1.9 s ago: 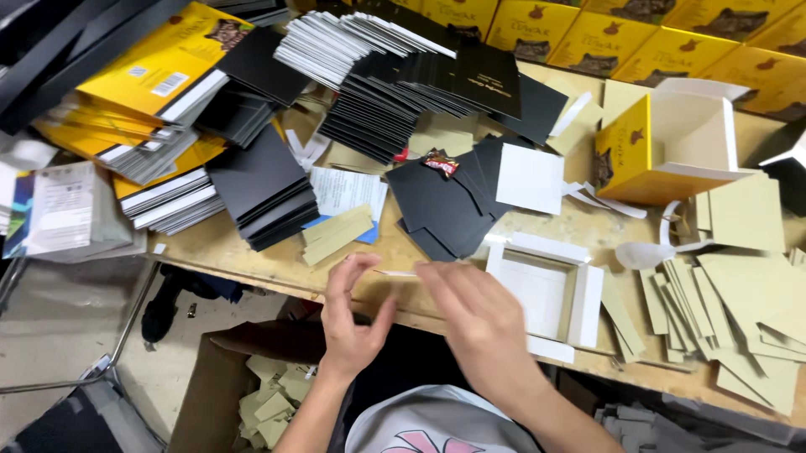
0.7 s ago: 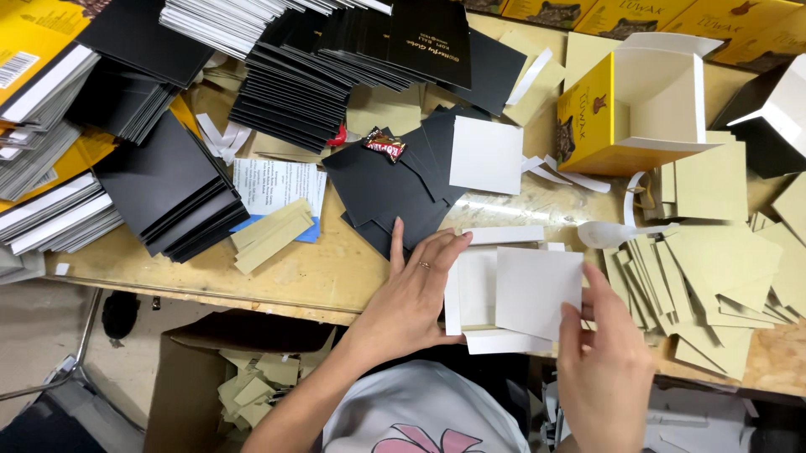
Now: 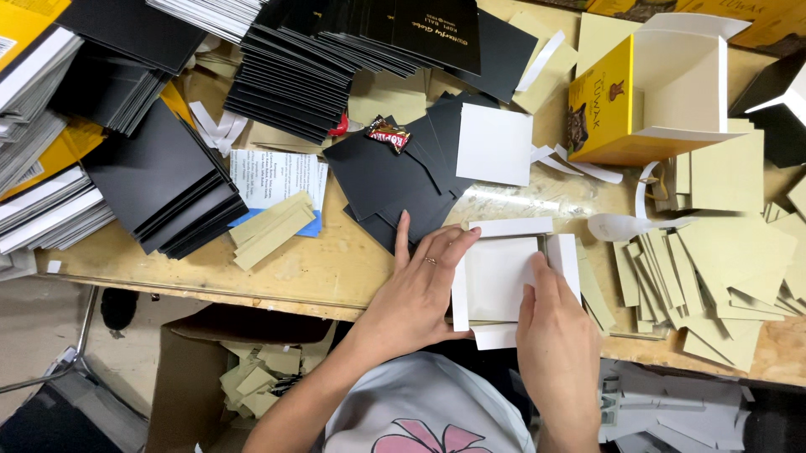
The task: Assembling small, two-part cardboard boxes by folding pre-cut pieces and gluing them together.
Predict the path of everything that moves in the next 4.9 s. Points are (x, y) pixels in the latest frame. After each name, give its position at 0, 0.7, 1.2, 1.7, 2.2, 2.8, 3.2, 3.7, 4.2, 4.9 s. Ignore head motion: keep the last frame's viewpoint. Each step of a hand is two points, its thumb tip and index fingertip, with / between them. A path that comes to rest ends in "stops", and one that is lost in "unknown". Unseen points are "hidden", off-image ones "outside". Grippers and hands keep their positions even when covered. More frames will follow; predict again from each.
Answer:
small black box tray with white flaps: (510, 282) (516, 281) (515, 279) (522, 266) stops
white square insert card: (504, 278) (509, 279) (507, 277) (510, 274) (508, 275) (512, 269) (512, 263) (514, 263) (516, 264) (513, 270)
left hand: (482, 336)/(474, 232) (481, 337)/(481, 237) (488, 331)/(480, 238) (490, 327)/(483, 241) (487, 314)/(491, 261) (463, 312)/(482, 313) (449, 319)/(492, 289) (476, 306)/(500, 290) (477, 309)/(483, 314) (475, 303)/(482, 325)
right hand: (533, 293)/(539, 258) (542, 311)/(526, 300) (548, 307)/(533, 297) (534, 330)/(522, 313) (536, 313)/(529, 316) (552, 315)/(529, 308) (543, 310)/(509, 303) (518, 304)/(522, 303) (539, 322)/(542, 309) (540, 319)/(537, 311)

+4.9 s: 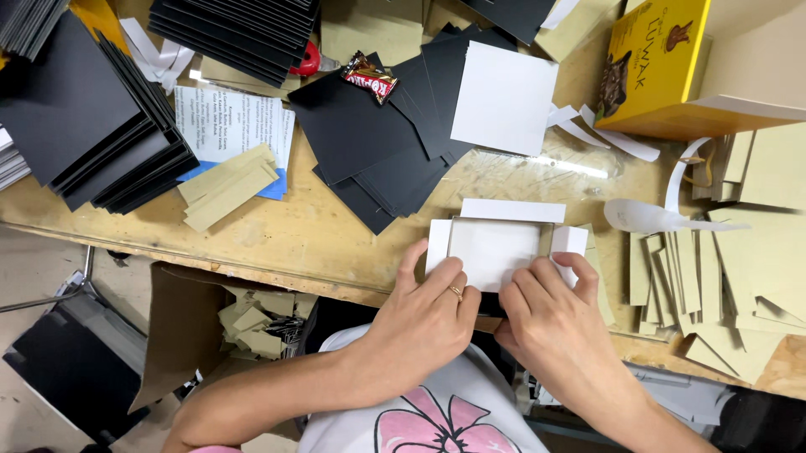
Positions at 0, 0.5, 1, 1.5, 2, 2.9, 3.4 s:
small black box tray with white flaps: (504, 257) (502, 257) (486, 264) (475, 267) (472, 267) (480, 259) (474, 265)
white square insert card: (496, 255) (495, 253) (477, 259) (469, 264) (466, 265) (474, 250) (463, 260)
left hand: (446, 291)/(451, 316) (461, 300)/(461, 301) (434, 284)/(428, 295) (417, 303)/(417, 292) (411, 297)/(409, 302) (423, 319)/(434, 278) (421, 298)/(426, 309)
right hand: (520, 311)/(517, 304) (488, 322)/(496, 315) (508, 306)/(492, 305) (482, 312)/(474, 317) (477, 323)/(469, 318) (461, 296)/(460, 279) (472, 287)/(474, 267)

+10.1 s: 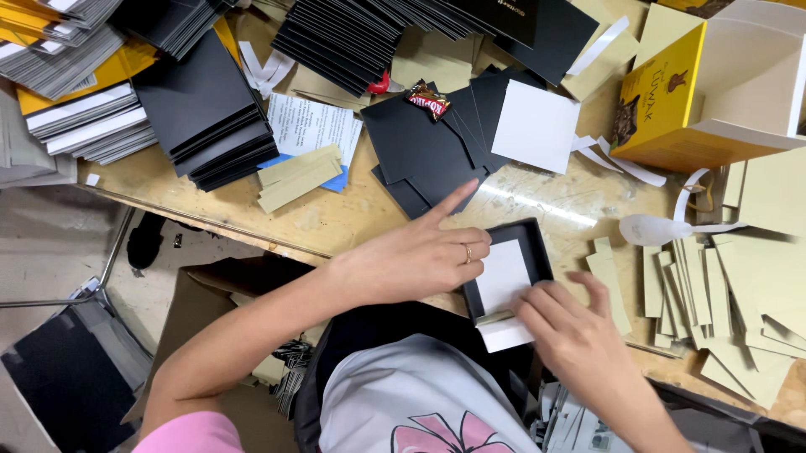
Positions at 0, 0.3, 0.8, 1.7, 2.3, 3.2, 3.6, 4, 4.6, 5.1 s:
small black box tray with white flaps: (506, 277) (493, 287) (499, 276) (502, 266) (506, 264) (505, 268) (504, 265) (506, 267) (494, 260) (499, 253)
white square insert card: (501, 276) (489, 283) (493, 273) (500, 259) (491, 257) (498, 267) (498, 262) (502, 265) (494, 257) (496, 250)
left hand: (456, 258)/(455, 268) (438, 330)/(455, 271) (451, 292)/(440, 287) (466, 310)/(476, 275) (466, 297)/(464, 295) (456, 282)/(448, 284) (448, 281)/(455, 277) (439, 261)/(475, 244) (501, 322)/(480, 304) (525, 306)/(505, 301)
right hand: (545, 316)/(516, 309) (518, 328)/(495, 321) (532, 317)/(490, 310) (488, 292)/(505, 295) (490, 288)/(495, 278) (512, 314)/(514, 307) (492, 309)/(511, 306) (504, 325)/(498, 298) (597, 304)/(613, 289) (633, 236)/(688, 216)

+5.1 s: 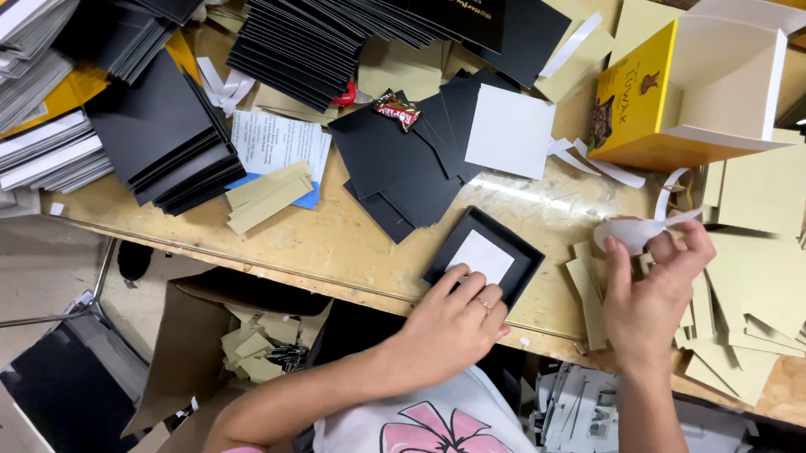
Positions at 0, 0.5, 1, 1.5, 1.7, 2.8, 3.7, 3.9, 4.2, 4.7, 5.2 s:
translucent glue bottle: (628, 235) (597, 318) (535, 296) (537, 295) (568, 295) (568, 329) (630, 269) (600, 223) (595, 206) stops
black square card with white back: (382, 147) (382, 147) (382, 147) (382, 147) (382, 147) (382, 147) (382, 147) (382, 147) (382, 146) (348, 138) (362, 185)
red and brown Kopiko candy: (397, 111) (397, 111) (397, 111) (397, 111) (397, 111) (397, 111) (397, 111) (397, 111) (397, 111) (369, 106) (375, 101)
left hand: (511, 318)/(492, 313) (483, 332)/(439, 219) (471, 319)/(439, 220) (470, 319)/(437, 219) (470, 318)/(437, 220) (469, 318)/(436, 220) (433, 275)/(402, 202) (367, 216)/(351, 171) (372, 205)/(364, 154) (297, 134)/(303, 142) (368, 250)/(346, 180)
right hand: (619, 243)/(672, 223) (585, 303)/(602, 291) (513, 274)/(527, 270) (515, 271)/(530, 270) (546, 269)/(561, 269) (548, 314)/(563, 305) (628, 268)/(630, 250) (593, 232)/(604, 214) (575, 228)/(611, 188) (703, 269)/(731, 257) (500, 280)/(499, 267)

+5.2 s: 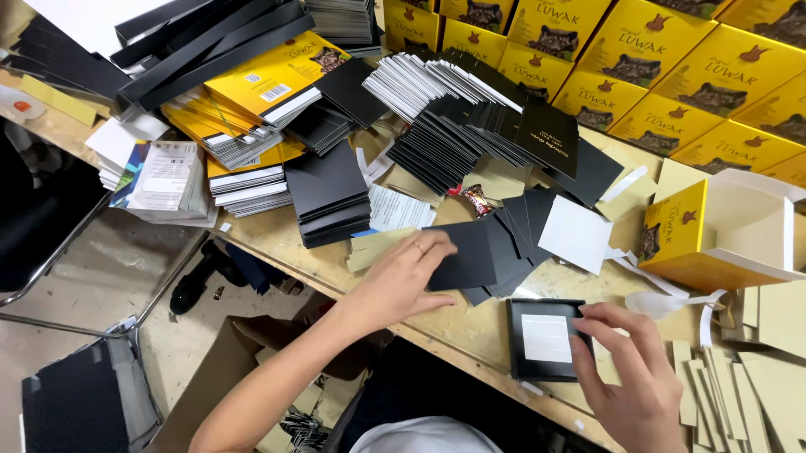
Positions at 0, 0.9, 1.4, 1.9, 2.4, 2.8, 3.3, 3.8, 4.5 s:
white square insert card: (545, 338) (545, 338) (545, 338) (550, 336) (545, 327) (544, 321) hidden hidden hidden
black square card with white back: (458, 255) (478, 246) (466, 265) (689, 354) (558, 354) (553, 340) (551, 331) stops
black square card: hidden (489, 276) (477, 234) stops
left hand: (456, 306)/(453, 247) (472, 279)/(486, 222) (427, 265)/(500, 229) (547, 338)/(537, 286) (539, 390)/(521, 292) (532, 389)/(520, 294) stops
right hand: (579, 338)/(581, 326) (540, 298)/(549, 264) (510, 286)/(516, 227) (691, 374)/(692, 353) (574, 383)/(546, 343) (564, 372)/(541, 331) (555, 363)/(536, 323) (545, 361)/(537, 320) (558, 357)/(537, 319)

